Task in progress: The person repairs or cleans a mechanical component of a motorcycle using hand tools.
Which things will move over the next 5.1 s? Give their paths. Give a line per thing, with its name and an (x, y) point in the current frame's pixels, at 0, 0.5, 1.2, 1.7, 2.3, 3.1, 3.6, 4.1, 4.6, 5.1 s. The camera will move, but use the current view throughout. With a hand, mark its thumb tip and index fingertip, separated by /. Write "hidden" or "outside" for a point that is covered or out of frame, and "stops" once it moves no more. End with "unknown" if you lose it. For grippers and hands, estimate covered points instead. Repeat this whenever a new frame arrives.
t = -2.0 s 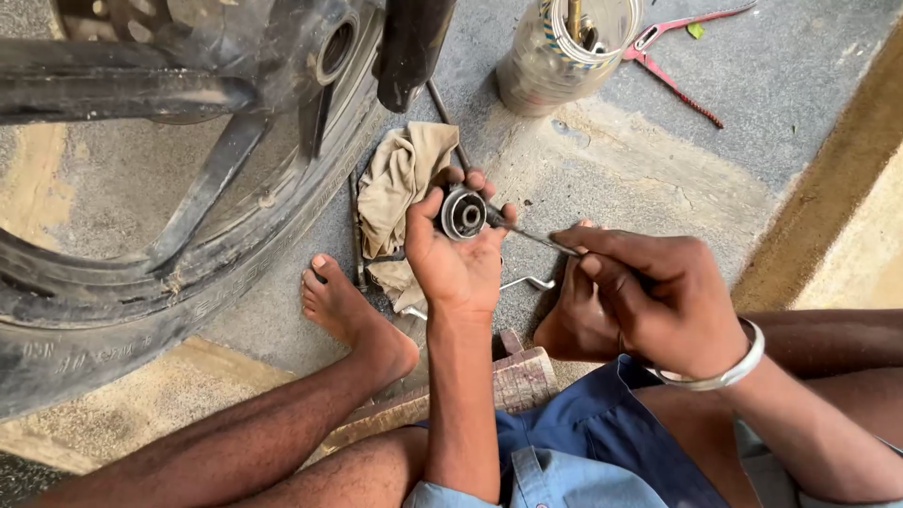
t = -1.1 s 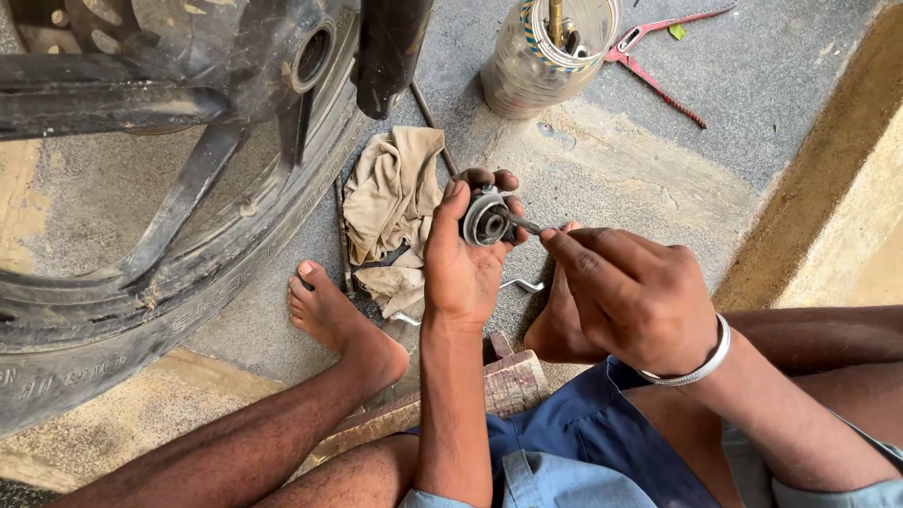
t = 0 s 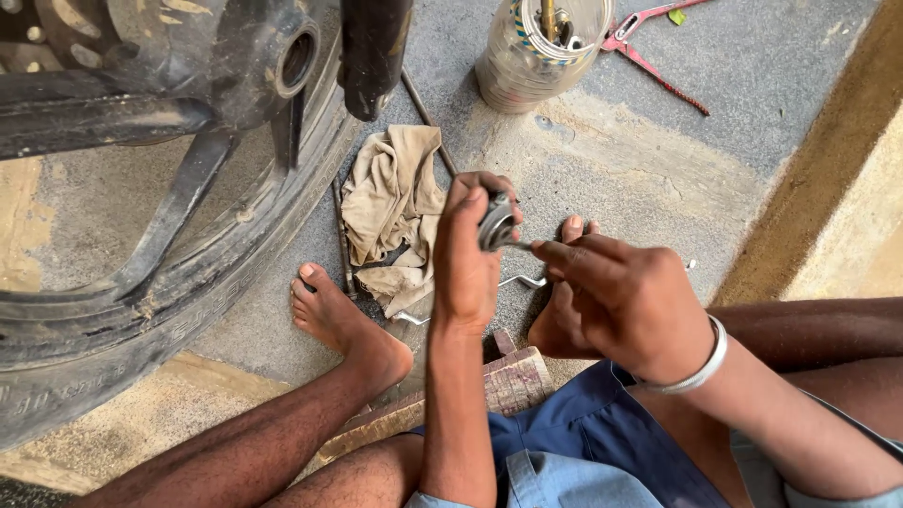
round metal speedometer drive housing: (495, 224) (497, 216) (523, 211) (511, 240) (509, 224) (385, 336) (427, 309) (408, 310) (398, 318) (416, 333)
thin metal screwdriver: (521, 246) (530, 247) (660, 183) (672, 175) (645, 212) (472, 351) (486, 301) (459, 297) (455, 302) (484, 316)
left hand: (477, 191)/(501, 185) (468, 180)/(499, 182) (535, 224)/(523, 186) (526, 254)/(514, 220) (495, 198)/(531, 181) (345, 277)/(413, 333) (369, 229)/(434, 310) (351, 240)/(445, 306) (325, 251)/(436, 323) (347, 264)/(440, 343)
right hand: (564, 279)/(541, 246) (570, 262)/(548, 247) (693, 213)/(681, 190) (705, 212)/(695, 187) (687, 281)/(675, 219) (577, 380)/(530, 347) (579, 350)/(539, 306) (546, 337)/(492, 279) (532, 332)/(496, 295) (541, 343)/(522, 305)

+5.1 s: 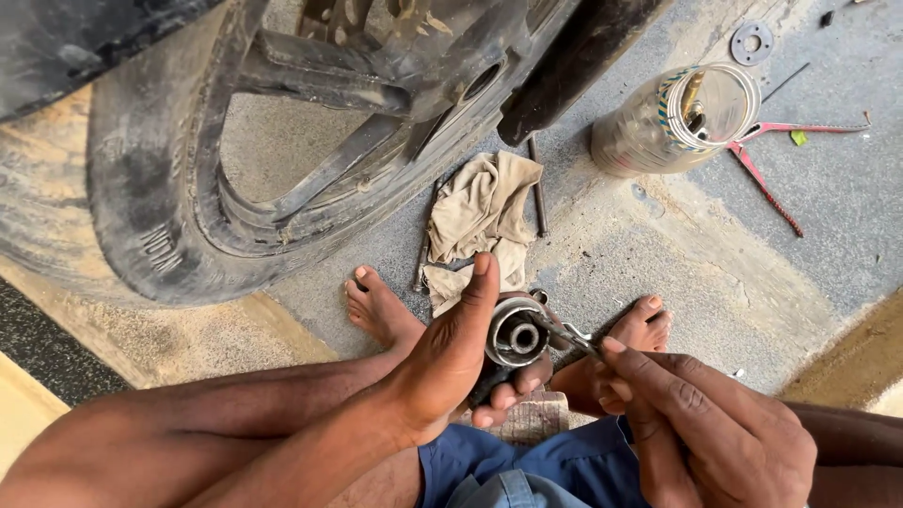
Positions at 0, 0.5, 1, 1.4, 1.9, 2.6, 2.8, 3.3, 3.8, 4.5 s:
round metal speedometer drive housing: (516, 334) (524, 347) (524, 361) (509, 377) (472, 414) (533, 346) (552, 325) (512, 303) stops
thin metal screwdriver: (576, 341) (565, 342) (556, 350) (536, 366) (483, 407) (570, 333) (575, 333) (555, 315) (552, 318) (541, 323)
left hand: (482, 258)/(529, 352) (500, 272)/(531, 359) (522, 288)/(529, 357) (537, 310)/(491, 404) (502, 384)/(460, 401) (560, 287)/(526, 346) (538, 280)/(522, 342) (494, 262)/(499, 327) (497, 263)/(513, 320) (493, 262)/(518, 307)
right hand: (621, 383)/(616, 344) (626, 381)/(607, 345) (624, 393)/(587, 350) (584, 398)/(554, 368) (540, 438)/(505, 407) (603, 391)/(583, 333) (639, 386)/(591, 338) (639, 382)/(584, 322) (620, 383)/(578, 322) (602, 391)/(568, 335)

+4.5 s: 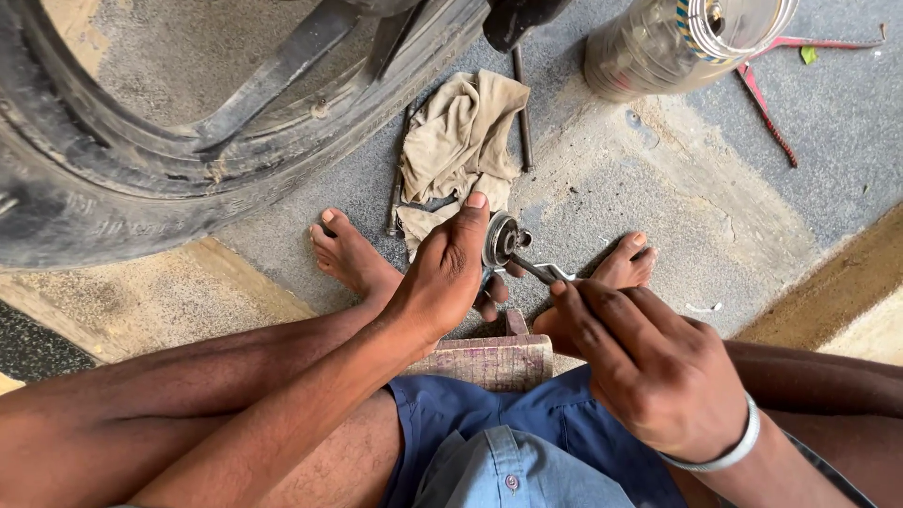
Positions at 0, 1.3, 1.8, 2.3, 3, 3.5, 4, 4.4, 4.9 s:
round metal speedometer drive housing: (501, 240) (518, 263) (506, 262) (502, 242) (518, 249) (521, 248) (522, 256) (515, 264) (507, 272)
thin metal screwdriver: (533, 270) (557, 278) (545, 274) (541, 270) (556, 266) (556, 271) (562, 270) (558, 272) (552, 274)
left hand: (476, 200)/(504, 251) (482, 217)/(540, 275) (481, 205)/(517, 280) (475, 213)/(519, 208) (480, 240)/(518, 213) (475, 240)/(521, 214) (478, 241)/(523, 220) (472, 240)/(526, 227) (464, 236)/(531, 252)
right hand: (600, 342)/(565, 283) (585, 311)/(574, 282) (576, 310)/(562, 283) (583, 325)/(570, 283) (588, 311)/(580, 277) (598, 322)/(585, 287) (598, 311)/(589, 282) (588, 311)/(583, 282) (584, 313)/(578, 285)

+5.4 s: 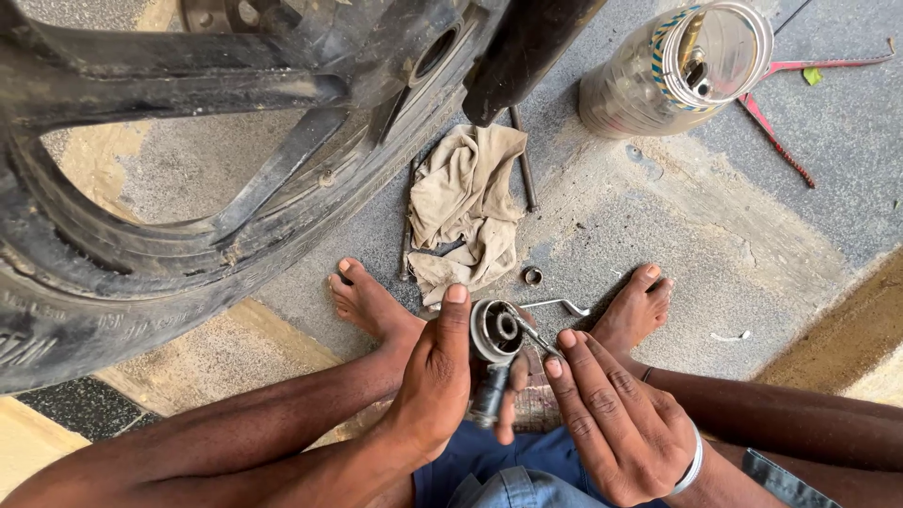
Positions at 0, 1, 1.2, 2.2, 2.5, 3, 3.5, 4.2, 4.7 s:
round metal speedometer drive housing: (497, 334) (510, 326) (507, 321) (511, 322) (497, 318) (498, 321) (504, 334) (428, 256) (427, 253)
thin metal screwdriver: (536, 337) (538, 353) (540, 347) (556, 340) (580, 336) (553, 342) (542, 339) (552, 261) hidden
left hand: (454, 294)/(511, 338) (498, 348)/(500, 265) (495, 346)/(497, 267) (469, 313)/(517, 276) (459, 283)/(526, 287) (470, 287)/(530, 288) (495, 297)/(534, 302) (409, 226)/(444, 242) (410, 224)/(445, 235)
right hand: (573, 374)/(560, 347) (601, 410)/(567, 367) (593, 397)/(567, 357) (600, 390)/(587, 354) (632, 384)/(621, 355) (629, 398)/(594, 354) (605, 408)/(567, 347) (569, 265)/(561, 248) (507, 223)/(508, 219)

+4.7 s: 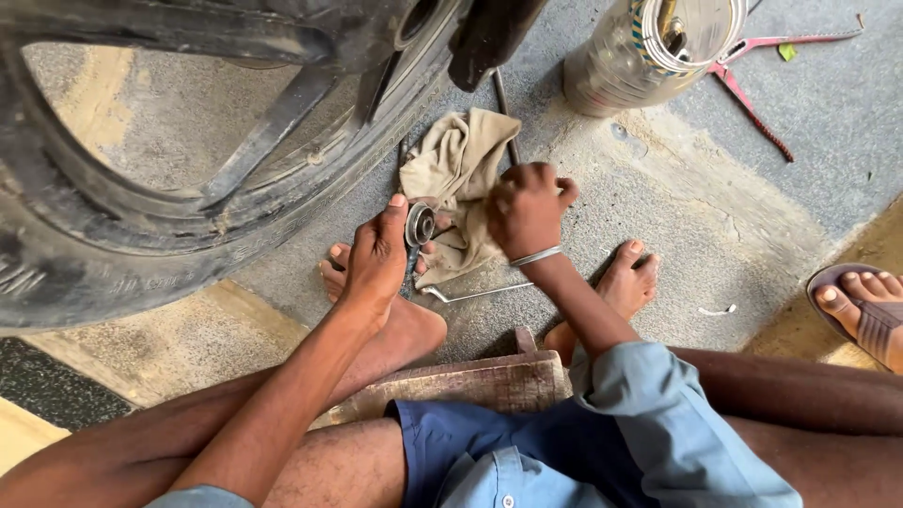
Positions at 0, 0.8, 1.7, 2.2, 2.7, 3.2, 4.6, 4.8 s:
round metal speedometer drive housing: (419, 226) (454, 237) (449, 308) (492, 275) (523, 274) (535, 225) (565, 251) (560, 251)
beige cloth rag: (456, 183) (479, 191) (490, 334) (514, 361) (510, 341) (534, 329) (585, 306) (576, 309)
left hand: (401, 196)/(437, 209) (425, 211)/(464, 214) (420, 257)/(461, 314) (484, 204)/(478, 278) (542, 193)/(516, 232) (528, 151)/(524, 241) (563, 206)/(555, 253) (557, 202)/(553, 238)
right hand: (498, 201)/(499, 196) (482, 278)/(487, 250) (505, 331)/(503, 307) (524, 324)/(545, 285) (569, 287)/(555, 252) (599, 291)/(602, 249) (581, 292)/(613, 257) (569, 294)/(591, 251)

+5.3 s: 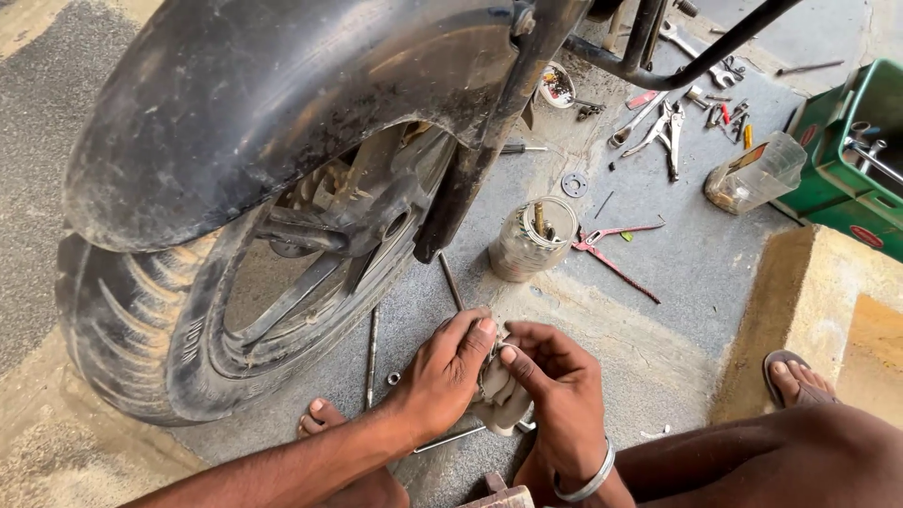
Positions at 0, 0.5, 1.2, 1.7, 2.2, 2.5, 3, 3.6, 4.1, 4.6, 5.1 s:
round metal speedometer drive housing: (491, 356) (474, 344) (426, 335) (285, 418) (413, 348) (414, 323) (436, 328) (466, 333) (468, 336) (490, 346) (487, 343)
thin metal screwdriver: hidden hidden hidden (472, 358) (514, 340) (559, 320) (494, 353) (503, 335) (510, 346) (527, 349) (513, 348)
beige cloth rag: (502, 395) (500, 386) (467, 354) (404, 361) (467, 378) (461, 354) (500, 330) (497, 350) (511, 353) (527, 363) (514, 355)
left hand: (486, 324)/(491, 315) (498, 358)/(484, 317) (426, 370)/(415, 315) (328, 447)/(305, 357) (436, 381)/(424, 335) (438, 349)/(419, 309) (461, 348)/(444, 312) (473, 350)/(462, 308) (488, 356)/(470, 316) (511, 362)/(487, 324) (499, 363)/(482, 324)
right hand: (508, 354)/(509, 332) (506, 358)/(514, 338) (511, 372)/(510, 360) (488, 378)/(496, 372) (497, 363)/(504, 355) (601, 366)/(580, 331) (562, 404)/(529, 351) (548, 383)/(530, 323) (551, 373)/(530, 339) (569, 390)/(553, 336) (548, 383)/(524, 344)

